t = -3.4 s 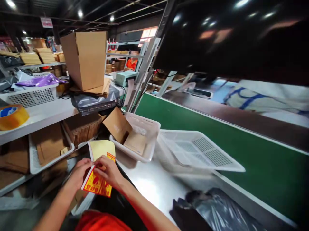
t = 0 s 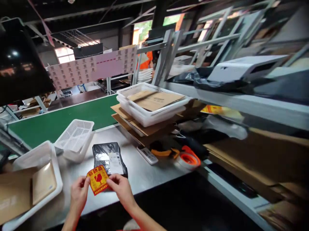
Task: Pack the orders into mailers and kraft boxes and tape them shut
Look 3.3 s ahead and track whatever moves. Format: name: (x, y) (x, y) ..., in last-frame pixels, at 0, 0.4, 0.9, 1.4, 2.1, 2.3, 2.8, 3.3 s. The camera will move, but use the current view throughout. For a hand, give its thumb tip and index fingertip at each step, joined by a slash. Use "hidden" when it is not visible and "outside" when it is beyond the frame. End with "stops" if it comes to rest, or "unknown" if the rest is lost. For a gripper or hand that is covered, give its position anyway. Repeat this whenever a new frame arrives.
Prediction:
red and yellow fragile sticker: (98, 179) (113, 149) stops
black plastic mailer: (109, 160) (109, 160) (111, 169) stops
left hand: (88, 177)/(89, 182) (107, 145)/(106, 148) (107, 147)/(107, 150) (107, 147)/(107, 150) (107, 147)/(107, 150) (108, 148)/(107, 150) (116, 160)/(117, 152) (110, 149)/(110, 143)
right hand: (105, 178)/(108, 182) (120, 150)/(120, 153) (120, 152)/(121, 155) (120, 152)/(122, 155) (120, 152)/(121, 155) (120, 153)/(122, 155) (121, 155)/(116, 152) (120, 157)/(115, 155)

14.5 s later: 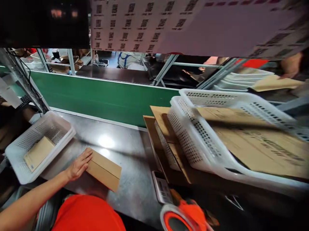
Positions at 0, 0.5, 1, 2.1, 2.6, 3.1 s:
brown kraft shipping box: (103, 170) (94, 166) (92, 167) (95, 166) (98, 166) (100, 168)
orange tape dispenser: hidden (110, 174) (108, 171) (105, 171) (106, 170) (162, 210)
left hand: (87, 164)/(93, 156) (88, 162)/(94, 157) (95, 155)/(92, 163) (85, 151)/(85, 156) (91, 143)/(91, 154) (93, 143)/(93, 150)

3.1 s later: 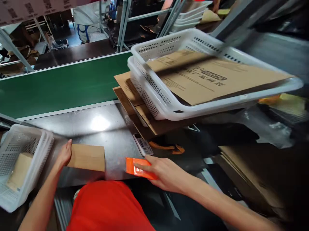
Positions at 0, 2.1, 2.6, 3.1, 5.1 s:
brown kraft shipping box: (86, 158) (86, 161) (60, 183) (80, 166) (72, 170)
flat beige product box: (20, 171) (20, 172) (67, 158) (82, 163) hidden
orange tape dispenser: (140, 168) (115, 138) (115, 138) (115, 138) (85, 168)
left hand: (72, 139)/(75, 145) (16, 166)/(9, 167) (39, 166)/(53, 151) (59, 155)/(67, 155) (75, 159)/(82, 163)
right hand: (152, 176)/(134, 166) (93, 147)/(100, 142) (73, 175)/(70, 151) (88, 174)/(88, 156) (102, 167)/(84, 162)

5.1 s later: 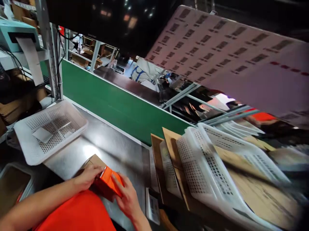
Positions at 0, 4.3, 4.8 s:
brown kraft shipping box: (97, 172) (105, 154) (105, 154)
orange tape dispenser: (112, 182) hidden (162, 203)
small white label: (42, 135) (56, 134) (103, 155)
left hand: (105, 165)/(104, 172) (65, 133)/(57, 133) (101, 161)/(100, 158)

